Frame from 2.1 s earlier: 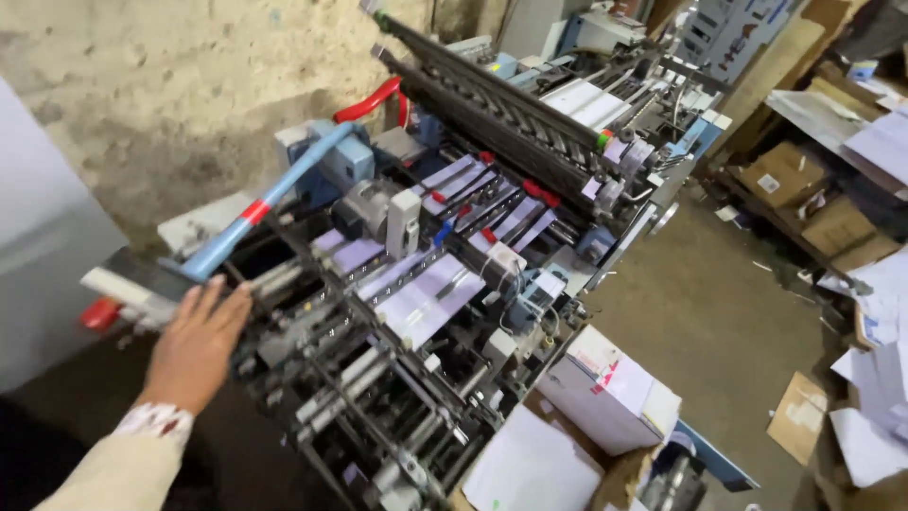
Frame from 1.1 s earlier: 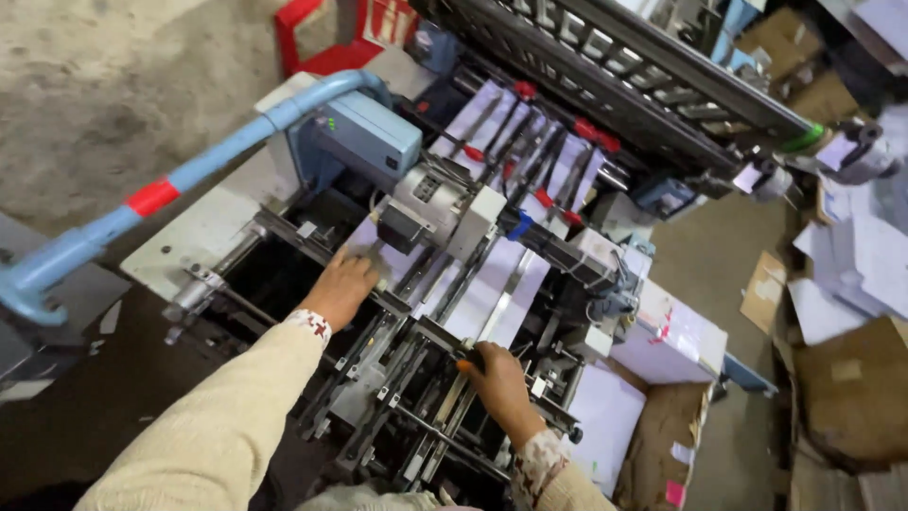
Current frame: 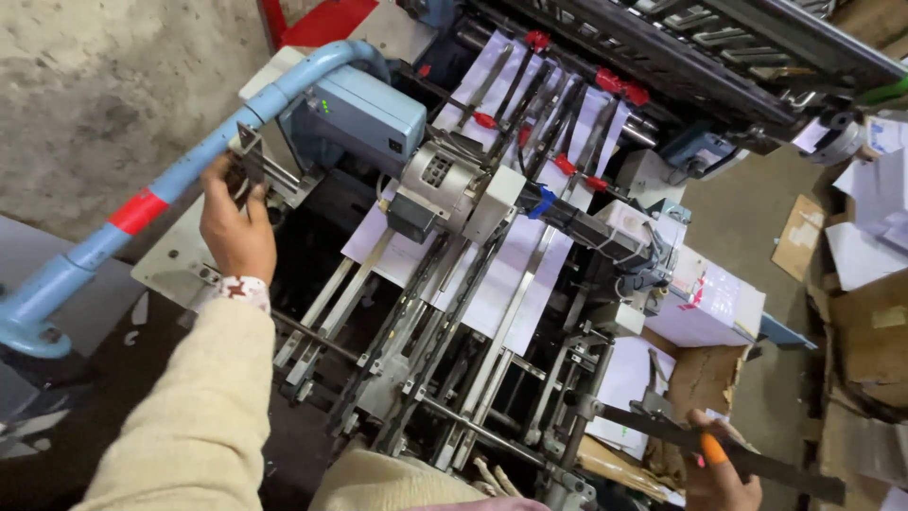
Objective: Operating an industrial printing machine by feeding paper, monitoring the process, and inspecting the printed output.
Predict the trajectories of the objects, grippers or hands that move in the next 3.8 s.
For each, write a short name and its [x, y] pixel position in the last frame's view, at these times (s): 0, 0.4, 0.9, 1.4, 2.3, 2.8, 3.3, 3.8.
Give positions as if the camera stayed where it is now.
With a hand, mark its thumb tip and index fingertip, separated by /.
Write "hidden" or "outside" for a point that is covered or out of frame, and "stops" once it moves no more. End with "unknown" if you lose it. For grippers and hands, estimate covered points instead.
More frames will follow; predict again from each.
hinged black metal guide bar: [695, 446] [692, 452] [628, 407] [604, 398] stops
folded sheet with green print: [461, 267] [461, 267] [461, 267] [453, 266] [426, 297] [412, 338] [407, 358] [406, 356]
left hand: [257, 189]/[232, 158] [252, 204]/[228, 184] [342, 246]/[341, 240] [356, 239]/[353, 238] [306, 299]/[309, 303] [303, 304]/[294, 305] [272, 351]/[250, 337] [336, 439]/[328, 442]
right hand: [710, 442]/[713, 421] [718, 447]/[711, 439] [638, 410]/[622, 413] [617, 407]/[582, 418] [506, 383]/[512, 386] [504, 395]/[511, 404] [498, 391]/[505, 398] [504, 411]/[507, 414]

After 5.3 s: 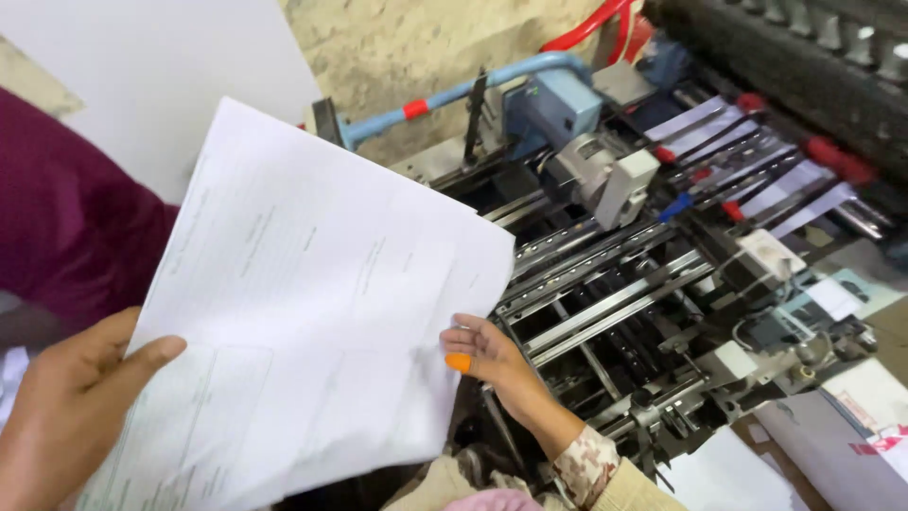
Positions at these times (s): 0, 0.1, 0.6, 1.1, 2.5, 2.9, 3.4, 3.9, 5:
folded sheet with green print: [305, 312] [309, 311] [515, 265] [565, 320] [738, 345] [709, 323] [689, 355] [671, 379] [662, 355]
large sheet with green print: hidden hidden hidden [683, 323] [523, 315] [506, 366] [494, 359] [569, 388] [478, 362]
left hand: [176, 340]/[187, 350] [190, 335]/[209, 304] [375, 232]/[377, 216] [513, 291]/[554, 317] [528, 274]/[524, 260] [599, 301]/[589, 307] [592, 297]/[593, 295] [552, 286]/[569, 285] [571, 300]/[570, 310]
right hand: [454, 360]/[454, 322] [462, 349]/[456, 318] [642, 333]/[646, 285] [598, 304]/[584, 285] [860, 393]/[856, 376] [838, 374]/[835, 358] [801, 401]/[825, 368] [838, 416]/[807, 400] [771, 416]/[780, 392]

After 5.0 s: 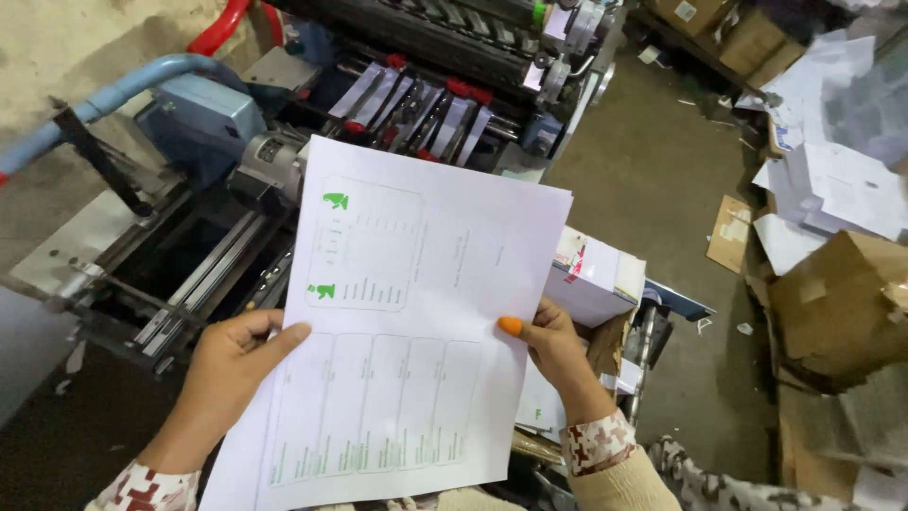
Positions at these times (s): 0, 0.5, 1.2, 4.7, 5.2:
right hand: [504, 321]/[502, 299] [504, 324]/[500, 301] [503, 326]/[500, 309] [499, 420]/[492, 378] [443, 371]/[450, 334]

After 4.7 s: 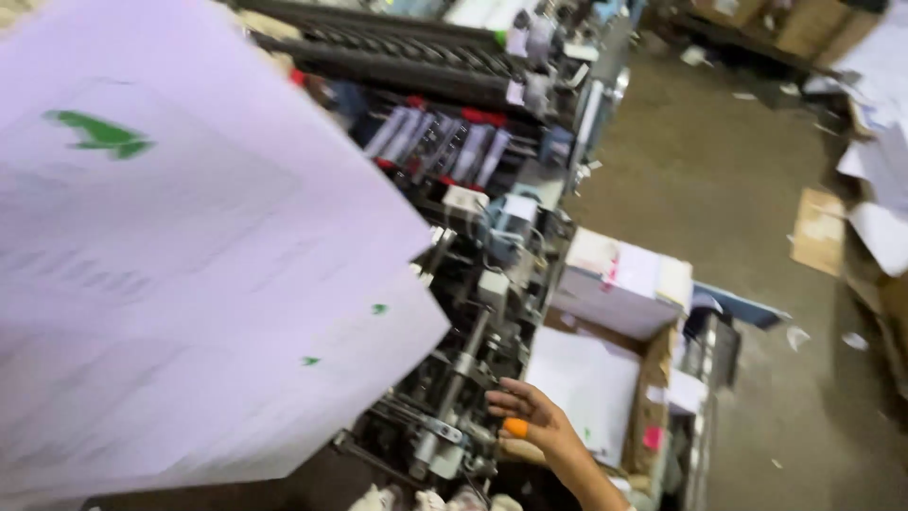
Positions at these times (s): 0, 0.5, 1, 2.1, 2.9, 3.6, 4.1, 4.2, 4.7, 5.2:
folded sheet with green print: hidden hidden [46, 267] [232, 383] [309, 384] [314, 396] [342, 350] [348, 355] [338, 348] [334, 357]
large sheet with green print: hidden hidden [442, 306] [500, 312] [521, 346] [494, 377] [492, 382] [496, 382] [492, 376] [493, 363]
right hand: [507, 423]/[503, 383] [451, 376]/[465, 343] [493, 352]/[498, 331] [603, 359]/[617, 332] [614, 373]/[624, 352] [597, 399]/[607, 381] [587, 394]/[597, 381] [587, 396]/[599, 378] [590, 404]/[603, 393] [591, 403]/[604, 397]

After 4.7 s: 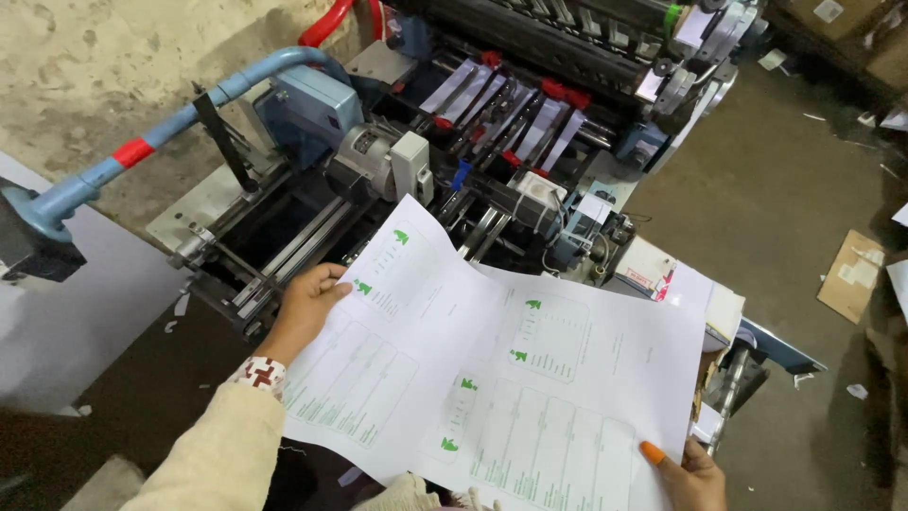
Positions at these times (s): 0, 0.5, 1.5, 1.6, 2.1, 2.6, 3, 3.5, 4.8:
folded sheet with green print: [390, 334] [386, 344] [396, 338] [385, 330] [411, 309] [419, 340] [417, 328] [406, 334] [401, 326]
large sheet with green print: [553, 397] [558, 385] [550, 387] [550, 387] [571, 402] [553, 394] [519, 394] [499, 392] [420, 350]
left hand: [350, 287]/[356, 280] [352, 290]/[359, 284] [363, 291]/[371, 286] [362, 286]/[369, 273] [330, 272]/[331, 265] [350, 312]/[354, 305] [348, 322]/[349, 305] [336, 357]/[336, 305] [345, 377]/[353, 326]
right hand: [646, 443]/[658, 432] [647, 442]/[657, 436] [643, 446]/[656, 435] [643, 447]/[656, 435] [641, 444]/[652, 426] [644, 442]/[651, 429] [647, 442]/[660, 430] [650, 442]/[670, 430] [382, 435]/[361, 405]

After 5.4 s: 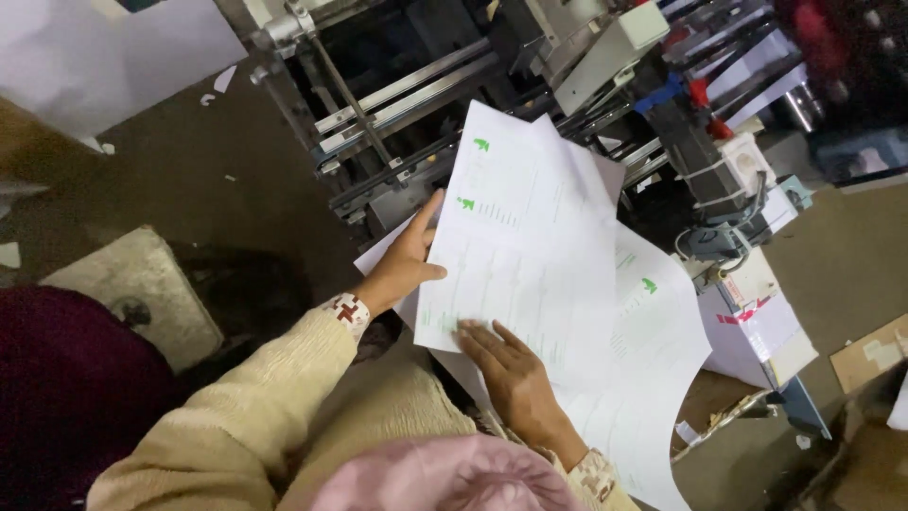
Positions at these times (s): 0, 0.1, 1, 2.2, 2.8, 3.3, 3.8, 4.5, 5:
folded sheet with green print: [522, 248] [507, 262] [528, 268] [481, 287] [516, 329] [518, 332] [522, 336] [514, 341] [518, 350]
left hand: [447, 270]/[436, 192] [445, 269]/[432, 192] [432, 255]/[450, 241] [415, 246]/[415, 236] [457, 304]/[503, 276] [470, 268]/[497, 280] [476, 276]/[458, 300] [482, 282]/[459, 302] [496, 296]/[474, 316]
right hand: [486, 354]/[460, 334] [479, 370]/[454, 348] [553, 286]/[550, 279] [466, 380]/[459, 379] [522, 269]/[527, 269] [515, 268]/[526, 273] [517, 270]/[530, 272] [520, 278]/[526, 246] [532, 287]/[536, 259]

